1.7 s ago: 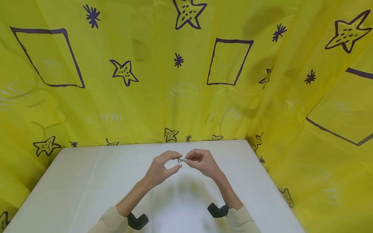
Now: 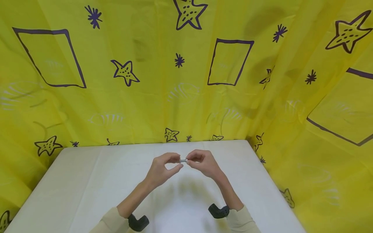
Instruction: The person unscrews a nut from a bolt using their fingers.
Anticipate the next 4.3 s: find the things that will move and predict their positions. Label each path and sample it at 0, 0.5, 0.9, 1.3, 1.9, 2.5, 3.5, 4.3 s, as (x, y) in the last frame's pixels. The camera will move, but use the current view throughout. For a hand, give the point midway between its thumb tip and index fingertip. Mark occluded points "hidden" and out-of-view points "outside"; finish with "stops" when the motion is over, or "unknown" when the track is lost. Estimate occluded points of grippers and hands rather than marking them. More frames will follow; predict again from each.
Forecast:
silver metal bolt: (184, 161) (184, 161) (184, 161) (184, 161) (184, 163) (185, 170) (185, 177) (183, 178)
small silver nut: (180, 161) (179, 161) (179, 160) (179, 161) (175, 163) (169, 170) (165, 179) (167, 180)
left hand: (184, 163) (183, 163) (183, 162) (183, 163) (178, 164) (173, 171) (169, 180) (170, 182)
right hand: (189, 162) (189, 162) (188, 161) (189, 161) (190, 163) (189, 171) (189, 178) (187, 178)

